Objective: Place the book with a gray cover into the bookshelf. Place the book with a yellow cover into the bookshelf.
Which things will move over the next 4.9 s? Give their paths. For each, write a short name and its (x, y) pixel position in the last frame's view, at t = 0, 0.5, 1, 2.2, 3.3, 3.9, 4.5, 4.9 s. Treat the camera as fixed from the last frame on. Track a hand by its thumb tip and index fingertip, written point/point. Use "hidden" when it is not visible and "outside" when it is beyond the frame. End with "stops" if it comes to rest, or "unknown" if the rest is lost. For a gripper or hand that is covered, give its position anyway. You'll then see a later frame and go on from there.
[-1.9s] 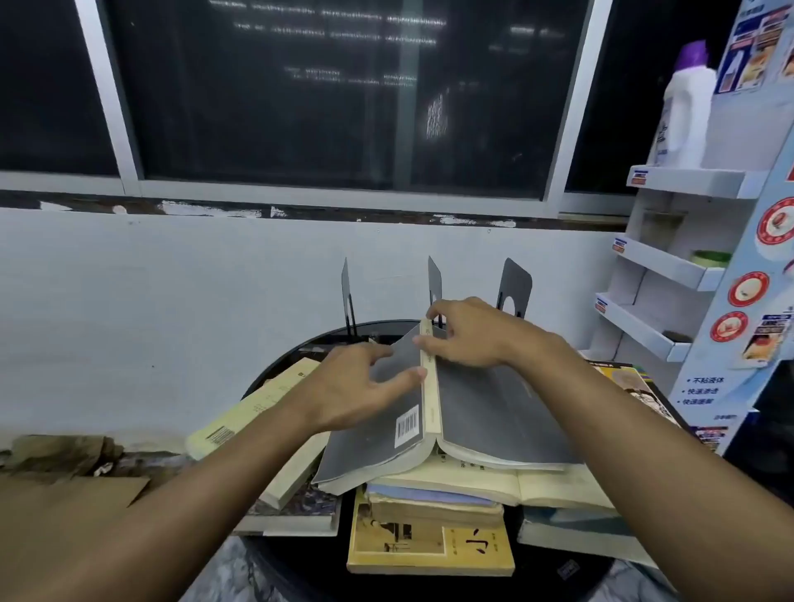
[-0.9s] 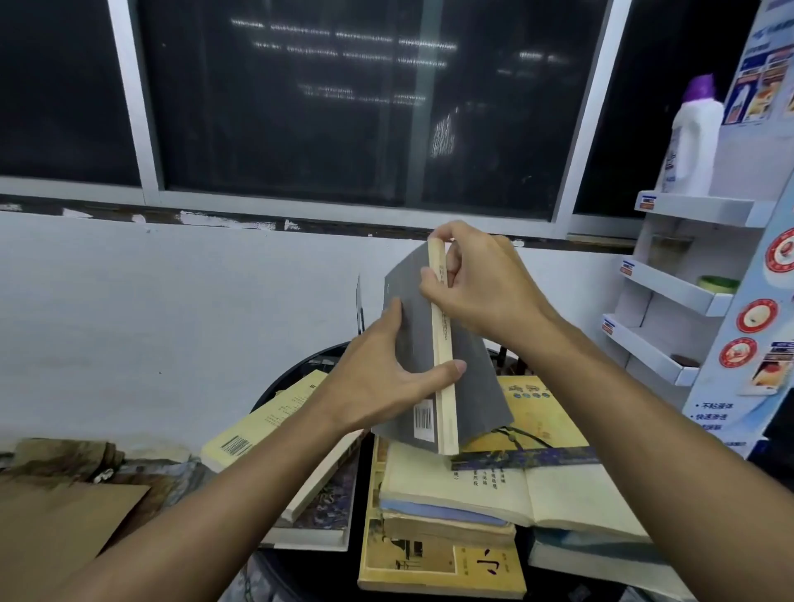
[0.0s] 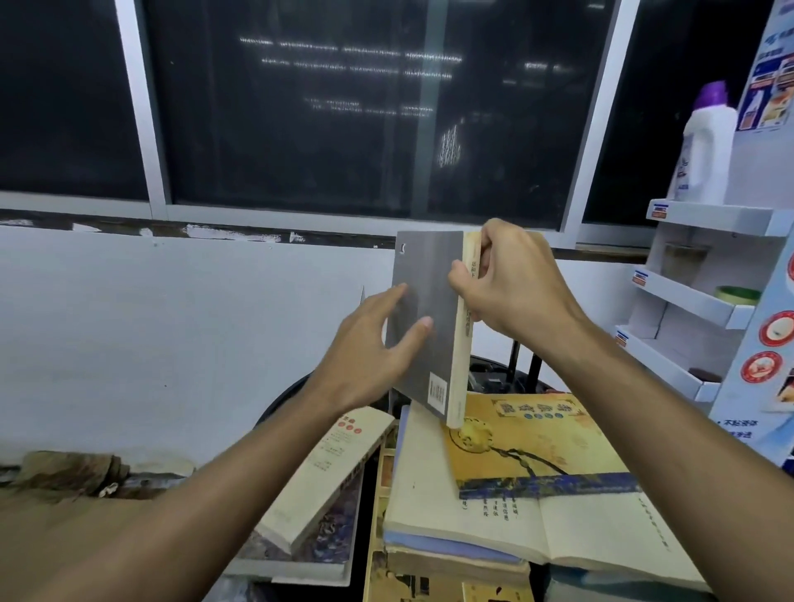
gray-covered book with cream spine: (438, 325) (404, 308) (392, 335) (376, 343) (378, 343) (378, 343) (392, 342) (392, 342)
thin yellow book with dark blue spine: (533, 444) (533, 444) (533, 444) (533, 444) (533, 444) (533, 444) (533, 444) (556, 453)
left hand: (432, 318)/(408, 275) (370, 329)/(363, 298) (358, 327)/(365, 303) (364, 326)/(374, 299) (367, 333)/(382, 302) (377, 340)/(384, 301) (440, 392)/(437, 352) (506, 434)/(493, 381)
right hand: (453, 260)/(472, 259) (420, 266)/(432, 261) (407, 297)/(416, 292) (367, 323)/(377, 304) (376, 345)/(370, 294) (377, 351)/(373, 293) (491, 393)/(488, 365) (595, 494)/(582, 420)

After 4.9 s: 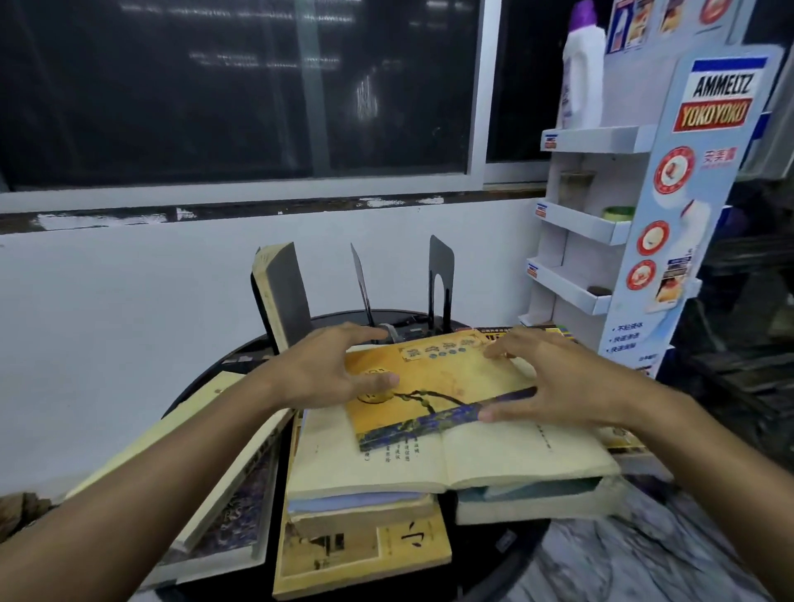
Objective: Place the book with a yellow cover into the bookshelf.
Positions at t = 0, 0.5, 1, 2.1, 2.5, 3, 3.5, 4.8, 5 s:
thin yellow book with dark blue spine: (440, 387) (427, 392) (429, 394) (363, 282) (324, 270) (305, 283) (300, 301) (293, 311) (292, 313)
left hand: (400, 379)/(392, 330) (401, 405)/(385, 354) (419, 419)/(384, 377) (342, 330)/(318, 265) (266, 291)/(256, 244) (269, 299)/(268, 258) stops
right hand: (483, 417)/(476, 350) (502, 385)/(512, 359) (474, 367)/(504, 381) (354, 221)/(379, 194) (312, 223)/(329, 197) (295, 260)/(303, 238) (290, 283)/(298, 272) (286, 319)/(269, 256) (285, 318)/(267, 257)

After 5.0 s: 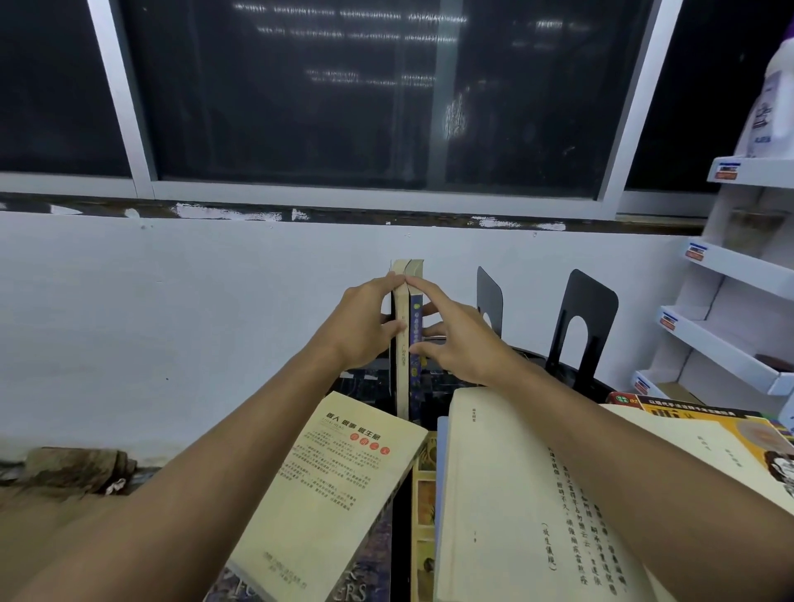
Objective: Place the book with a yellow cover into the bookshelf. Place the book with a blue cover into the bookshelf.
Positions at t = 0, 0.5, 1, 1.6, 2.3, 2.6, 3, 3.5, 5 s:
blue-covered book with calligraphy: (577, 499) (577, 499) (577, 499) (567, 492) (596, 497) (637, 510) (631, 516) (667, 503) (649, 363)
left hand: (402, 321)/(409, 272) (406, 326)/(414, 280) (455, 382)/(449, 338) (513, 439)/(485, 405) (672, 364)/(650, 338) (736, 437)/(724, 397) (700, 512)/(697, 471) (680, 502)/(650, 451) (687, 397)/(665, 309)
right hand: (412, 346)/(404, 276) (424, 347)/(409, 277) (534, 383)/(521, 339) (714, 495)/(692, 458) (765, 438)/(730, 431) (792, 432)/(755, 476) (744, 471)/(763, 490) outside outside

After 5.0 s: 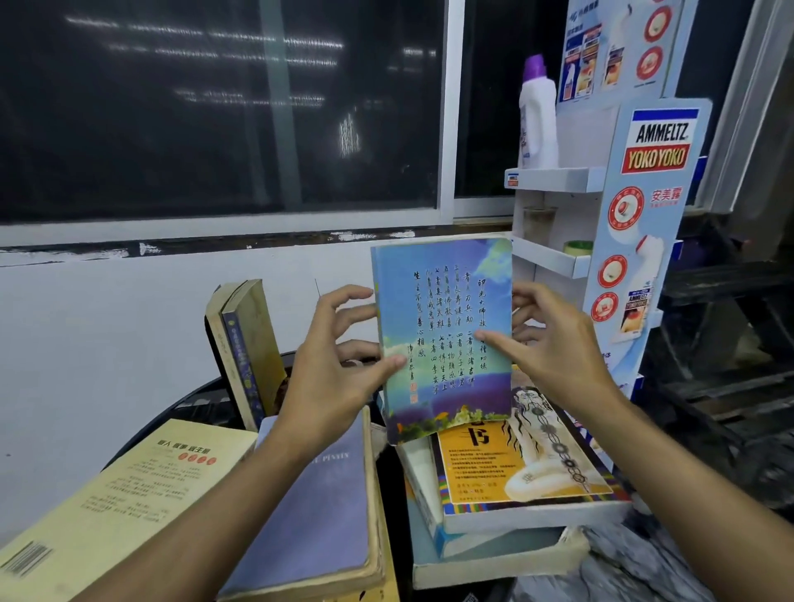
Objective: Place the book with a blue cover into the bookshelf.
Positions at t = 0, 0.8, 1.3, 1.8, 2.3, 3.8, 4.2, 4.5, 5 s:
gray-covered book with cream spine: (231, 360) (231, 360) (231, 360) (231, 360) (223, 371) (218, 371) stops
thin yellow book with dark blue spine: (253, 354) (253, 354) (253, 354) (253, 354) (240, 355) (230, 360) stops
blue-covered book with calligraphy: (444, 339) (481, 352) (489, 345) (376, 334) (290, 329) (275, 345) (269, 350) (265, 352) (262, 354)
left hand: (403, 358)/(376, 297) (502, 398)/(474, 318) (514, 399)/(478, 323) (286, 323)/(286, 288) (230, 336)/(228, 290) (235, 335)/(229, 299) stops
right hand: (480, 338)/(501, 289) (473, 286)/(501, 267) (500, 277)/(524, 271) (388, 260)/(410, 255) (283, 256)/(309, 262) (255, 316)/(273, 307) (249, 341)/(248, 292) (254, 349)/(239, 294) (249, 349)/(233, 295)

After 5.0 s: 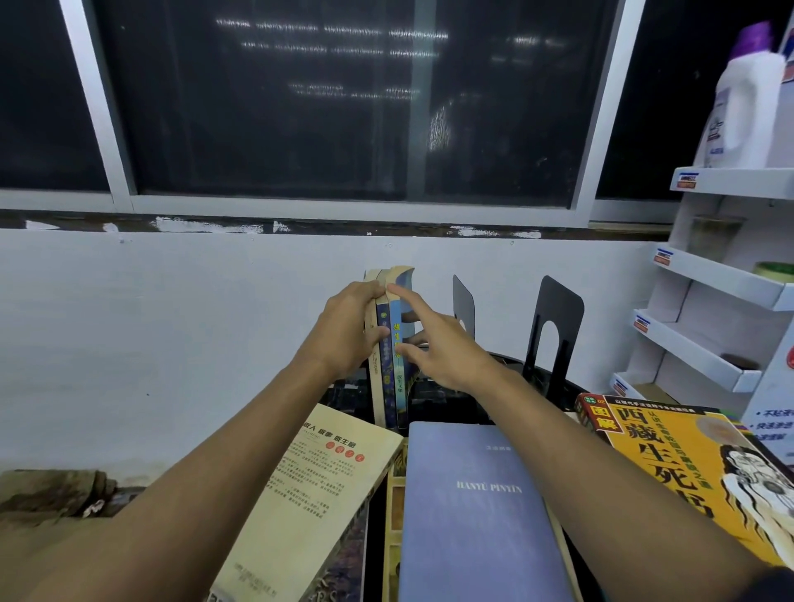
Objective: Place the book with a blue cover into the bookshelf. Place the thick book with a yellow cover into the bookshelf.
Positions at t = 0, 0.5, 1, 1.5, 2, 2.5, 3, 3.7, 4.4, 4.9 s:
gray-covered book with cream spine: (375, 360) (376, 360) (421, 365) stops
thin yellow book with dark blue spine: (386, 354) (387, 355) (439, 362) stops
blue-covered book with calligraphy: (399, 348) (400, 346) (421, 341) stops
thick yellow book with black spine: (695, 472) (695, 472) (695, 472) (695, 472) (721, 520) (721, 516) (747, 451) (689, 370) outside outside
left hand: (386, 328)/(386, 289) (385, 330)/(387, 293) (431, 320)/(434, 286) (624, 426)/(579, 393) (661, 455)/(639, 466) (673, 456)/(637, 466) (666, 407)/(660, 353) (643, 361)/(636, 312) outside outside
right hand: (399, 342)/(390, 283) (398, 344)/(389, 281) (486, 364)/(479, 327) (713, 424)/(699, 395) (760, 466)/(732, 459) (750, 465)/(771, 471) outside (755, 361)/outside outside outside

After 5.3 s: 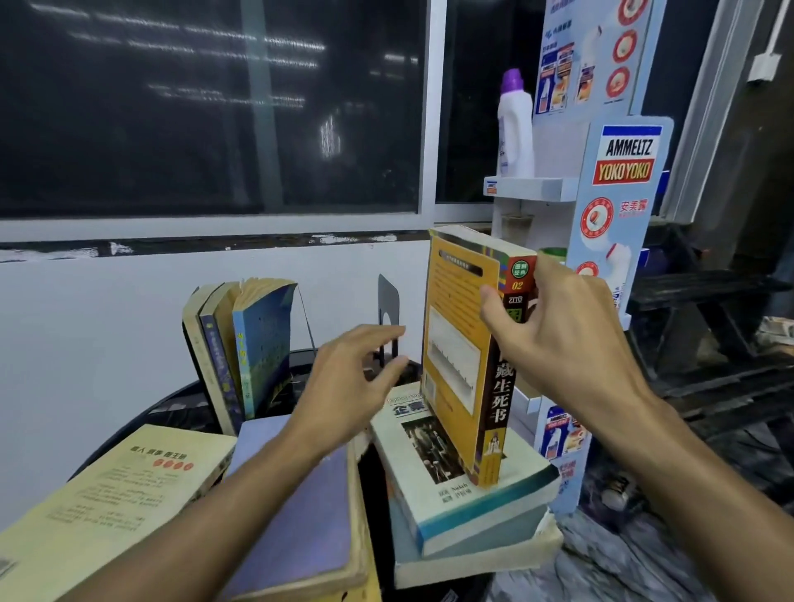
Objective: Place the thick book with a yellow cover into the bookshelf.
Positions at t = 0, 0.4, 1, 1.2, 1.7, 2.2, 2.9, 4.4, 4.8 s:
gray-covered book with cream spine: (206, 364) (206, 364) (187, 383) (183, 381) (178, 376) (180, 375) (178, 376) (176, 368) (176, 368)
thin yellow book with dark blue spine: (222, 359) (222, 359) (202, 369) (199, 368) (196, 364) (201, 365) (202, 366) (207, 359) (207, 359)
blue-covered book with calligraphy: (263, 346) (263, 346) (242, 347) (236, 347) (230, 351) (229, 358) (227, 358) (221, 353) (221, 353)
thick yellow book with black spine: (474, 354) (393, 342) (290, 324) (268, 316) (257, 319) (243, 331) (249, 345) (238, 345) (238, 345)
left hand: (408, 357)/(406, 324) (253, 323)/(250, 293) (223, 332)/(210, 304) (221, 333)/(208, 303) (221, 332)/(208, 303) (221, 333)/(213, 299) (219, 333)/(211, 298) (221, 353)/(215, 306) (243, 453)/(245, 451)
right hand: (481, 283)/(503, 293) (408, 265)/(419, 268) (296, 256)/(318, 250) (280, 250)/(302, 247) (257, 257)/(280, 253) (237, 283)/(258, 281) (238, 308)/(260, 296) (264, 364)/(267, 306) (326, 432)/(345, 424)

